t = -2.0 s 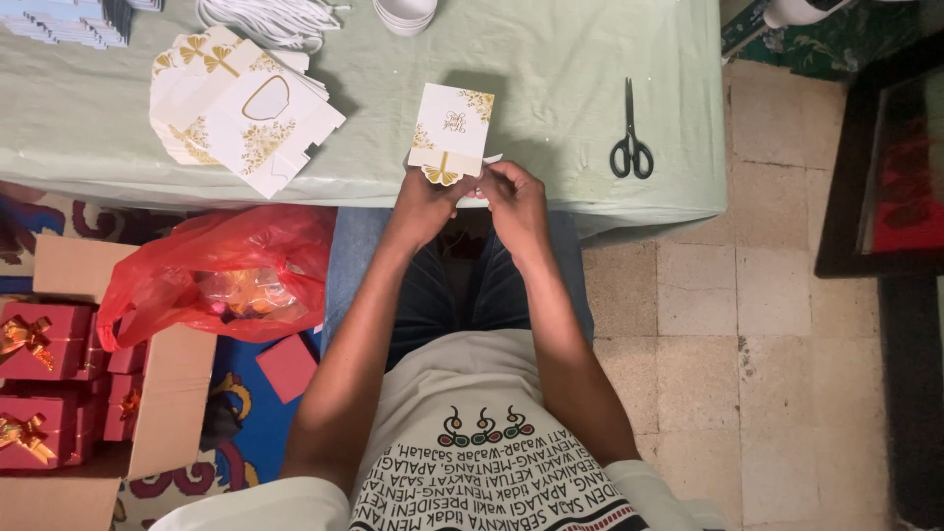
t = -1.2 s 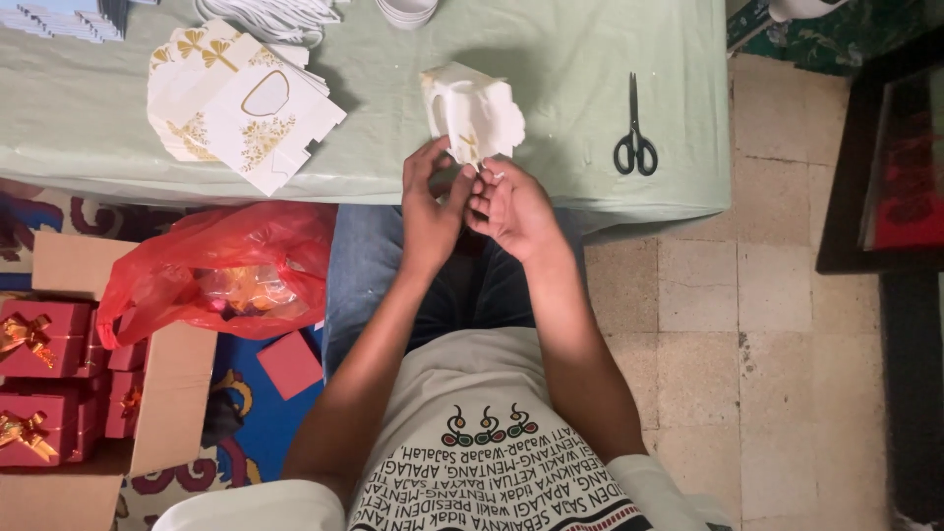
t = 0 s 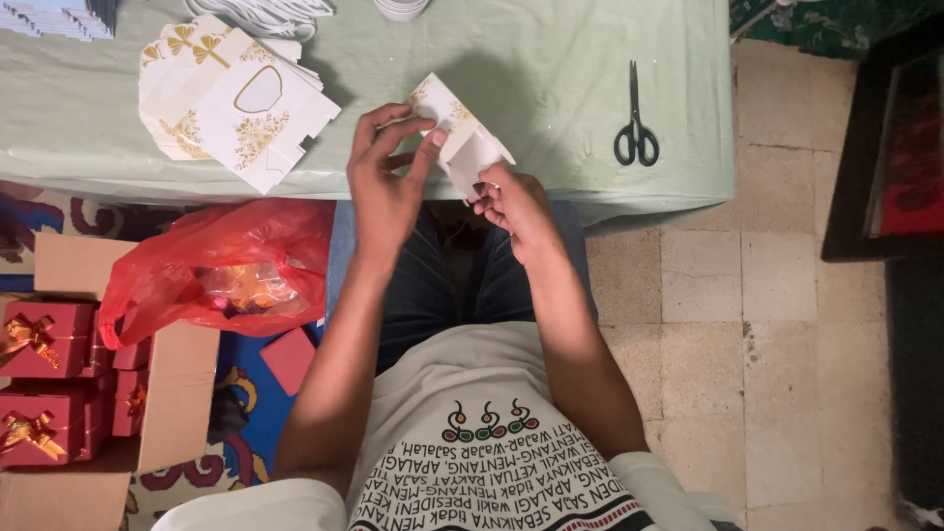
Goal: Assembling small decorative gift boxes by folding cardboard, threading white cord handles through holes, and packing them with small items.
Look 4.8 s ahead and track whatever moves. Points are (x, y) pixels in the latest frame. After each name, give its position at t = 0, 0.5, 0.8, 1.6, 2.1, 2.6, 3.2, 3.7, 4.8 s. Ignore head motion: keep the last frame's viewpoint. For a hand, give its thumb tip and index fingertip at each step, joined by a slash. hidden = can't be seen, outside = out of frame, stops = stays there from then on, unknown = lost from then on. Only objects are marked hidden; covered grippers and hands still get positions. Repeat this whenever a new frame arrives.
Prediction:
white and gold gift box: (460, 136) (449, 136) (449, 127) (488, 93) (537, 92) (538, 92) (510, 109) (491, 114) (468, 140)
white cord handle: (437, 130) (407, 115) (408, 110) (462, 101) (527, 138) (517, 133) (480, 116) (459, 114) (454, 143)
left hand: (440, 132)/(433, 125) (385, 117)/(389, 124) (406, 167)/(388, 87) (432, 165)/(424, 130) (438, 126)/(511, 35) (512, 146)/(516, 56) (484, 155)/(468, 126) (447, 169)/(462, 147) (475, 200)/(472, 193)
right hand: (477, 171)/(483, 189) (471, 168)/(482, 189) (482, 166)/(466, 176) (490, 165)/(475, 168) (524, 156)/(553, 153) (528, 147)/(529, 145) (497, 140)/(505, 139) (469, 167)/(480, 159) (489, 196)/(491, 185)

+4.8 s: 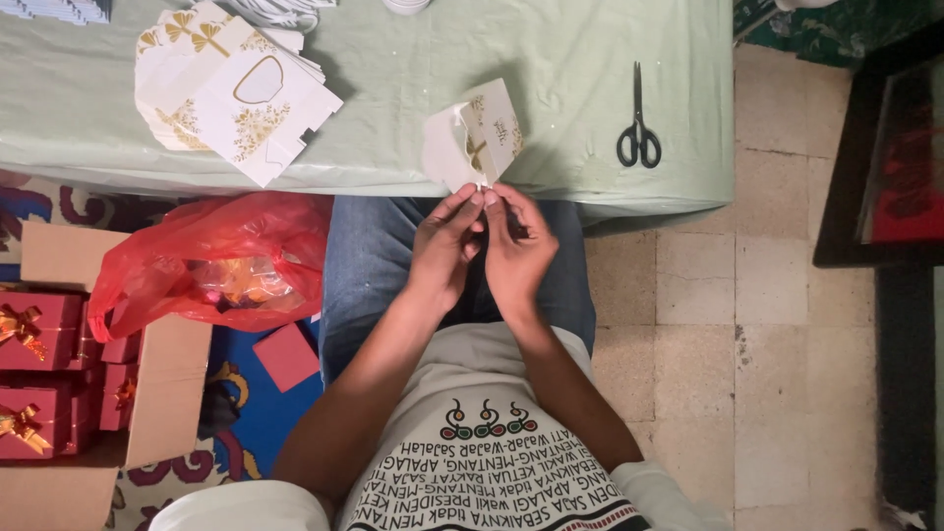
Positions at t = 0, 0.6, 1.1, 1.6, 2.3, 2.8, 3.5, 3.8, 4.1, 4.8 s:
white and gold gift box: (474, 139) (498, 138) (474, 137) (480, 143) (492, 132) (486, 127) (470, 116) (478, 112) (483, 113) (483, 102)
white cord handle: (460, 142) (469, 135) (452, 129) (452, 138) (470, 115) (462, 109) (447, 92) (456, 87) (450, 99) (451, 90)
left hand: (479, 200)/(475, 192) (477, 195)/(478, 189) (467, 196)/(460, 187) (473, 199)/(450, 203) (479, 186)/(481, 190) (485, 187)/(487, 180) (489, 180)/(485, 172) (493, 177)/(485, 170) (498, 175)/(486, 168) (493, 160)/(487, 160)
right hand: (494, 196)/(497, 185) (480, 196)/(483, 189) (475, 199)/(472, 193) (477, 209)/(485, 196) (487, 189)/(498, 181) (489, 188)/(504, 169) (484, 181)/(490, 166) (488, 162)/(493, 161) (503, 157)/(497, 157) (501, 144)/(496, 151)

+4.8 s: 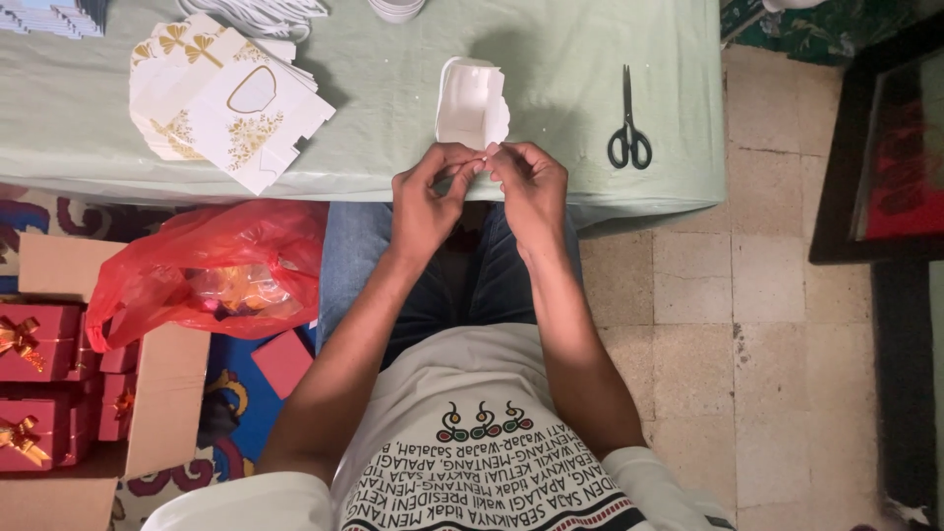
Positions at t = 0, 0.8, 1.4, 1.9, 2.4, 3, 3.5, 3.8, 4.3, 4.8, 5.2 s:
white and gold gift box: (472, 106) (478, 98) (479, 98) (481, 96) (484, 95) (485, 95) (485, 96) (487, 94) (481, 97) stops
white cord handle: (441, 94) (453, 101) (452, 98) (452, 96) (458, 95) (458, 97) (459, 96) (460, 90) (453, 99) stops
left hand: (484, 162)/(477, 163) (476, 143)/(450, 129) (475, 140)/(451, 127) (478, 151)/(468, 130) (482, 152)/(472, 139) (478, 152)/(456, 140) (481, 151)/(462, 145) (480, 154)/(462, 136) (479, 156)/(449, 142) (484, 149)/(448, 136) (483, 151)/(457, 146)
right hand: (491, 147)/(487, 154) (495, 152)/(488, 144) (488, 151)/(485, 142) (492, 150)/(489, 141) (494, 151)/(499, 142) (489, 154)/(492, 143) (485, 159)/(487, 149) (486, 154)/(491, 144) (495, 153)/(518, 148) (496, 152)/(521, 155) (494, 150)/(525, 153)

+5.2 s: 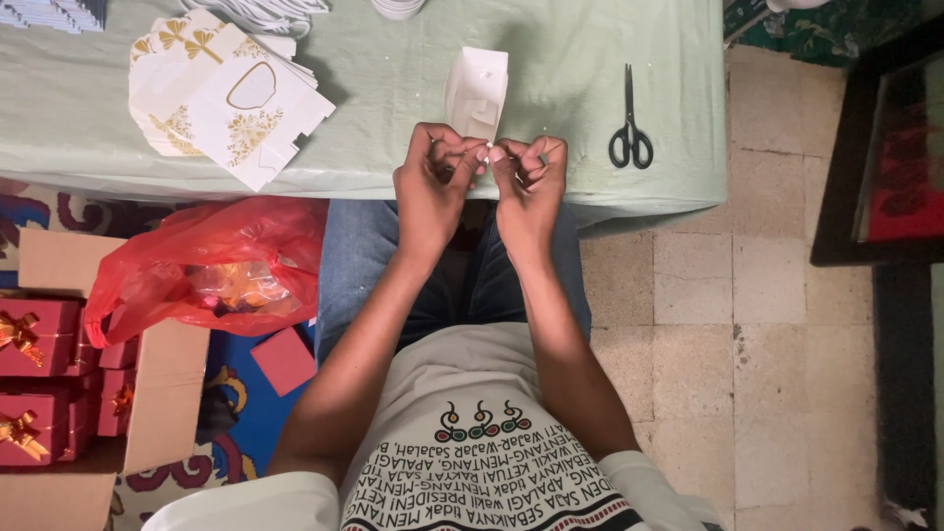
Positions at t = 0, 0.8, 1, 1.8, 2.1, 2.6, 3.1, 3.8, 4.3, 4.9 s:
white and gold gift box: (478, 94) (481, 98) (478, 98) (475, 98) (485, 100) (487, 98) (490, 102) (500, 97) stops
white cord handle: (451, 94) (453, 98) (450, 98) (448, 100) (455, 104) (458, 104) (462, 106) stops
left hand: (485, 150)/(459, 144) (481, 148)/(441, 137) (480, 150)/(440, 137) (484, 148)/(439, 139) (482, 147)/(437, 139) (478, 144)/(436, 138) (474, 149)/(434, 138) (478, 148)/(450, 134) (482, 146)/(448, 134) (477, 142)/(442, 131)
right hand: (496, 149)/(526, 152) (505, 150)/(494, 147) (498, 152)/(483, 146) (496, 151)/(495, 138) (488, 154)/(491, 140) (489, 153)/(491, 138) (486, 159)/(484, 148) (494, 151)/(494, 143) (489, 158)/(486, 156) (488, 156)/(486, 149)

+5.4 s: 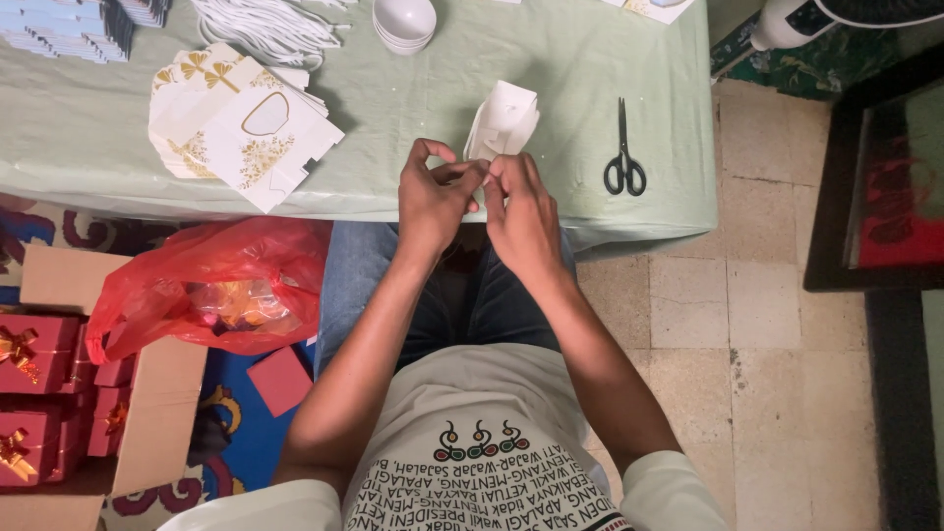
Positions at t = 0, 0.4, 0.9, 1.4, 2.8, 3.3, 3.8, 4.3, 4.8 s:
white and gold gift box: (503, 122) (506, 125) (489, 126) (493, 125) (495, 96) (484, 73) (457, 9) outside outside
white cord handle: (475, 127) (479, 122) (461, 119) (464, 115) (462, 95) (449, 64) (437, 48) (432, 24) outside
left hand: (482, 167)/(456, 157) (493, 179)/(472, 168) (484, 183)/(460, 166) (489, 180)/(469, 162) (497, 167)/(487, 159) (462, 107)/(443, 85) (473, 116)/(437, 64) (457, 114)/(423, 66) outside
right hand: (491, 179)/(496, 177) (495, 173)/(494, 180) (500, 173)/(491, 179) (506, 192)/(518, 170) (495, 169)/(478, 183) (523, 141)/(544, 131) (503, 57)/(499, 53) (501, 44)/(504, 29) (520, 15)/(513, 4)

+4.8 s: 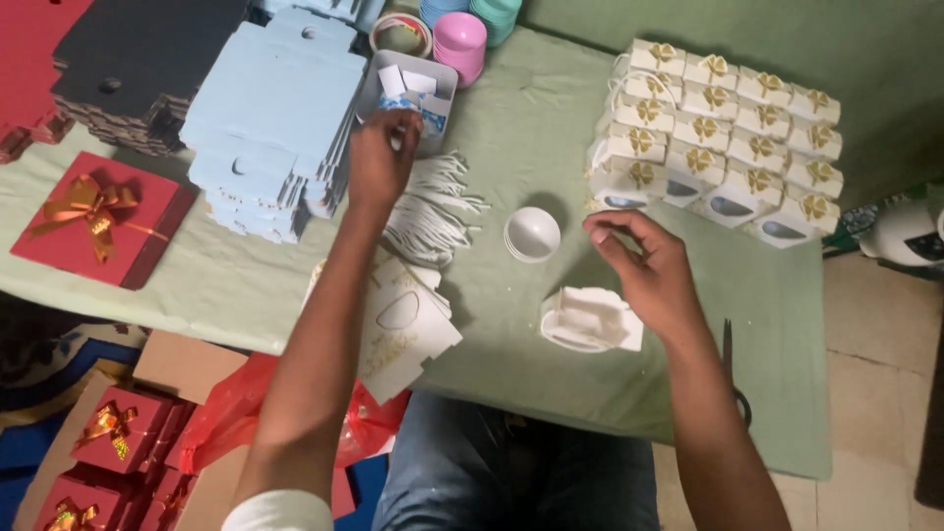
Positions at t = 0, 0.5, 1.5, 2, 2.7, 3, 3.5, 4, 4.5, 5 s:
small white bowl: (533, 233) (533, 233) (533, 233) (533, 233) (533, 233) (522, 177) (523, 176) (587, 174) (695, 365) (734, 475)
small blue and white card: hidden hidden (397, 82) (524, 174) (532, 173) (524, 176) (536, 167) (565, 170) (577, 242) (591, 261)
left hand: (419, 120)/(421, 121) (434, 113)/(440, 102) (396, 83)/(402, 70) (509, 175)/(519, 176) (481, 174)/(473, 155) (480, 171)/(477, 164) (484, 162)/(472, 165) (493, 148)/(485, 147) (552, 231)/(545, 227) (567, 261)/(557, 256)
right hand: (597, 233)/(591, 220) (573, 246)/(562, 234) (554, 237)/(542, 233) (547, 176)/(539, 178) (542, 161)/(539, 161) (534, 164)/(534, 162) (540, 150)/(538, 153) (582, 162)/(583, 158) (587, 248)/(596, 235) (603, 270)/(607, 245)

